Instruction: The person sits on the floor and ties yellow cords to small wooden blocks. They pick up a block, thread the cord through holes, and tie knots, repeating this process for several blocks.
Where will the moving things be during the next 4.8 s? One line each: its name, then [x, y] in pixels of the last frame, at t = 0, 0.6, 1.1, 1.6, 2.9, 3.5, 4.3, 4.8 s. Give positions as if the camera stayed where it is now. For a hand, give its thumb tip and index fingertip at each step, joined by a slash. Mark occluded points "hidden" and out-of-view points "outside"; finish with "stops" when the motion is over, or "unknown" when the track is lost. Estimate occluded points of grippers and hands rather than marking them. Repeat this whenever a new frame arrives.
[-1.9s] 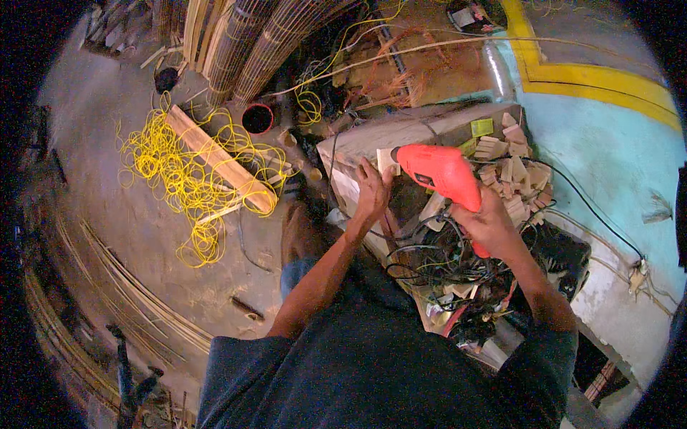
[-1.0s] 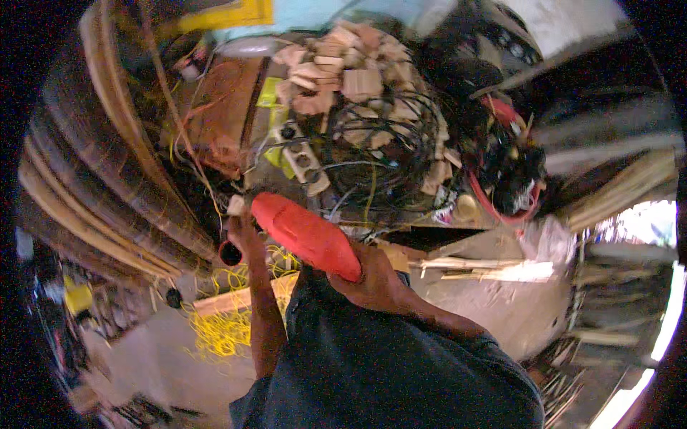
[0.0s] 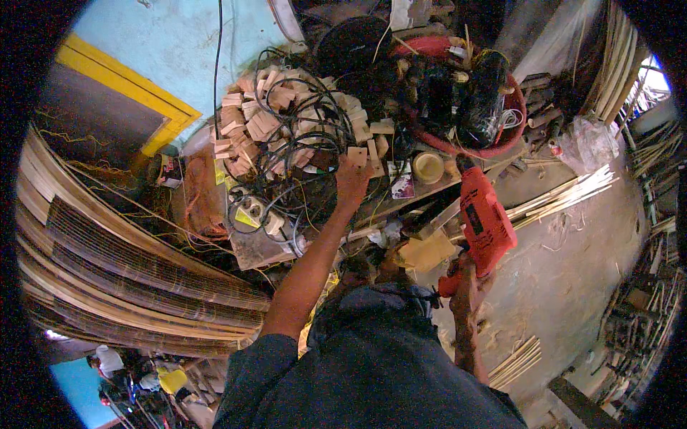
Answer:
red electric drill: [483, 220] [465, 214] [465, 212] [463, 205] [460, 194] [463, 194] [470, 198] [465, 189]
small drilled wooden block: [357, 158] [373, 146] [359, 152] [360, 157] hidden hidden hidden hidden
small drilled wooden block: hidden hidden [336, 153] [340, 157] hidden hidden [368, 179] [369, 186]
left hand: [373, 172]/[360, 159] [385, 154]/[363, 140] [354, 161]/[343, 153] [353, 167]/[342, 156] [371, 182]/[354, 158] [376, 189]/[377, 169] [365, 191]/[368, 161] [386, 171]/[380, 144]
right hand: [466, 257]/[476, 252] [458, 250]/[475, 247] [456, 247]/[463, 241] [456, 244]/[469, 236] [453, 234]/[458, 227] [452, 233]/[456, 226] [457, 238]/[463, 234] [456, 228]/[467, 223]

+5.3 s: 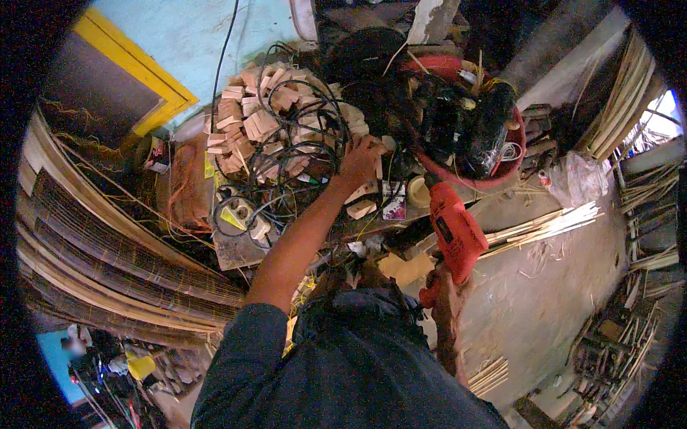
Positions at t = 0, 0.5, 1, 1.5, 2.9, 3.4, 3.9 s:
red electric drill: [455, 231] [463, 160] [447, 130] [406, 108] [380, 128] stops
small drilled wooden block: hidden hidden hidden hidden [206, 190] [218, 290] [240, 321]
black power cable: hidden [395, 247] [369, 244] [378, 224] [350, 239] stops
left hand: [373, 160]/[378, 142] [388, 272]/[391, 263] [340, 290]/[342, 284] [364, 288]/[369, 276] [250, 300]/[257, 295] [219, 284]/[217, 276] [222, 324]/[223, 308]
right hand: [442, 264]/[446, 258] [458, 193]/[457, 192] [446, 149]/[439, 153] [412, 116]/[403, 117] [212, 194]/[213, 183] [223, 207]/[227, 196] [207, 212]/[210, 202]

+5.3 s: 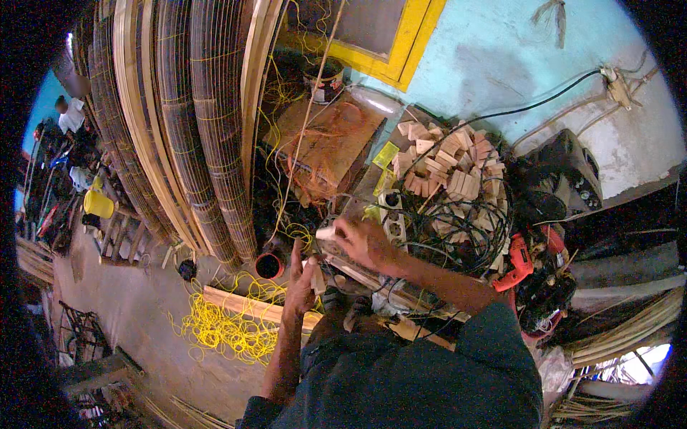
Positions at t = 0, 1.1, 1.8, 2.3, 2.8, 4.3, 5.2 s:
small drilled wooden block: [464, 280] [464, 280] [464, 280] [463, 285] hidden [367, 366] [382, 398]
small drilled wooden block: [476, 282] [476, 282] [476, 282] hidden hidden [379, 368] hidden
small drilled wooden block: [317, 279] [310, 289] [334, 320] [344, 326] [326, 339] [269, 403] [304, 396]
small drilled wooden block: [326, 233] [312, 272] [350, 292] [362, 300] [332, 316] [256, 393] [307, 388]
left hand: [315, 260]/[307, 243] [306, 274]/[300, 260] [344, 302]/[346, 297] [356, 309]/[360, 307] [330, 324]/[333, 319] [266, 405]/[257, 392] [304, 393]/[304, 388]
right hand: [334, 240]/[340, 230] [330, 215]/[328, 200] [415, 283]/[416, 268] [458, 287]/[465, 268] [475, 288]/[471, 280] [382, 367]/[380, 360] [373, 398]/[380, 397]

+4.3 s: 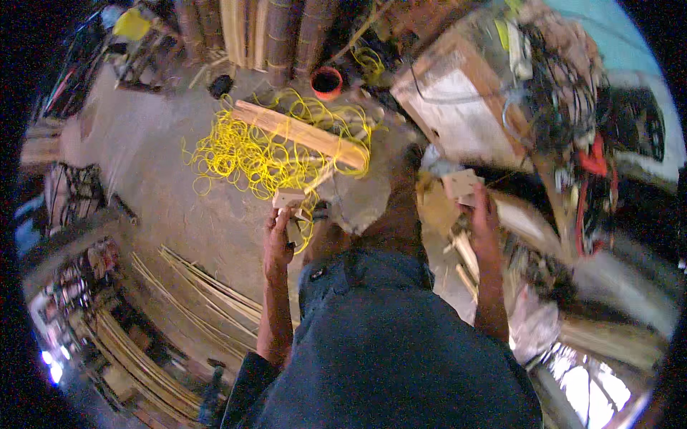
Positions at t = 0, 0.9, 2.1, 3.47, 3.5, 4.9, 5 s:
yellow cord: [263, 153] [263, 153] [351, 147] [392, 182] [392, 182] [397, 227] [395, 228]
small drilled wooden block: [459, 184] [415, 266] [394, 175] hidden hidden [397, 175] [393, 171]
small drilled wooden block: [469, 194] hidden [404, 183] stops
small drilled wooden block: [293, 227] [331, 236] [361, 204] hidden hidden hidden hidden
small drilled wooden block: [288, 199] [344, 221] [349, 175] hidden hidden hidden hidden
left hand: [295, 223]/[288, 200] [338, 226]/[339, 222] [353, 143]/[355, 139] [391, 180]/[390, 178] [392, 180]/[391, 178] [397, 177]/[396, 171] [395, 168]/[394, 161]
right hand: [481, 188]/[470, 186] [404, 263]/[410, 265] [362, 153]/[364, 151] [394, 182]/[398, 179] [395, 182]/[399, 179] [436, 233]/[431, 233] [421, 230]/[423, 226]

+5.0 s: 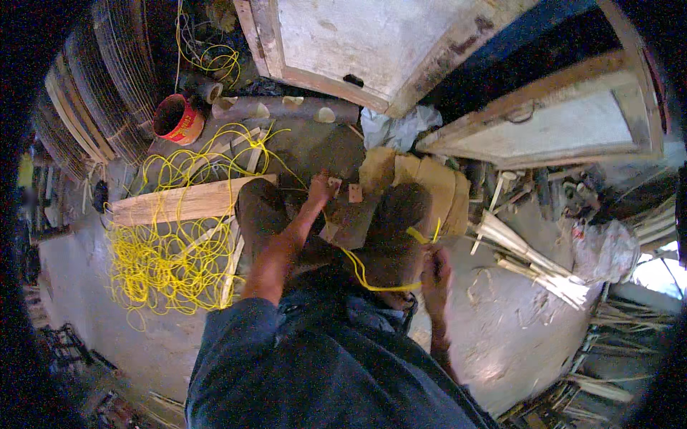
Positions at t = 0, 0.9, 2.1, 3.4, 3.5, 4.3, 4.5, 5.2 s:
yellow cord: [374, 283] [340, 239] [334, 229] [341, 235] [348, 232] stops
small drilled wooden block: [334, 187] [331, 214] [331, 221] [329, 220] [337, 225] [324, 203] [328, 203] [334, 207]
left hand: [335, 181]/[330, 171] [329, 192]/[336, 187] [324, 192]/[336, 196] [330, 190]/[337, 187] [338, 192]/[345, 189] [328, 211]/[322, 193] [329, 210]/[326, 195] [334, 213]/[329, 195]
right hand: [426, 256]/[425, 248] [341, 210]/[345, 199] [349, 233]/[340, 210] [358, 220]/[360, 210] [351, 216]/[354, 199] [366, 226]/[371, 219] stops

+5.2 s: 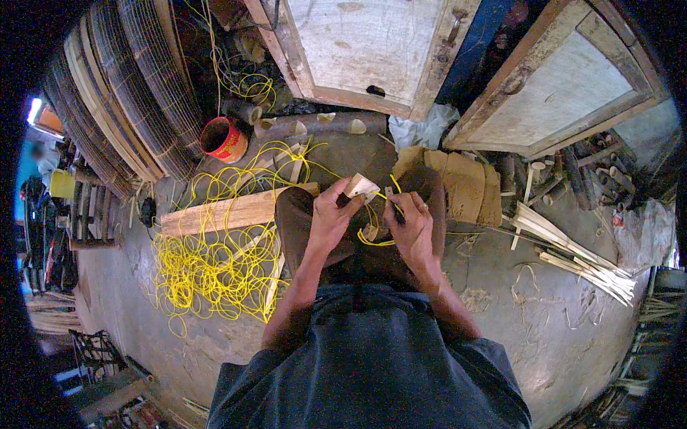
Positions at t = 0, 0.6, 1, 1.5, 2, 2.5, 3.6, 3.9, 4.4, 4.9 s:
yellow cord: [380, 218] [371, 231] [378, 217] [378, 219] [373, 230] [364, 237] [366, 183] [356, 186] [365, 214] [363, 212]
small drilled wooden block: [362, 190] [363, 194] [358, 189] [363, 191] [370, 193] [366, 194] [320, 186] [311, 182] [340, 181] [346, 188]
left hand: [363, 197]/[358, 182] [364, 195]/[366, 192] [353, 187]/[361, 195] [358, 188]/[364, 200] [371, 195]/[369, 199] [363, 197]/[369, 192] [330, 193]/[326, 171] [316, 187]/[316, 165] [327, 176]/[347, 172] [336, 182]/[351, 176]
right hand: [390, 208]/[395, 199] [382, 205]/[381, 189] [396, 211]/[395, 200] [393, 213]/[395, 205] [385, 216]/[382, 202] [377, 223]/[377, 207] [435, 182]/[435, 176] [473, 173]/[468, 178] [382, 189]/[381, 176] [374, 193]/[379, 182]

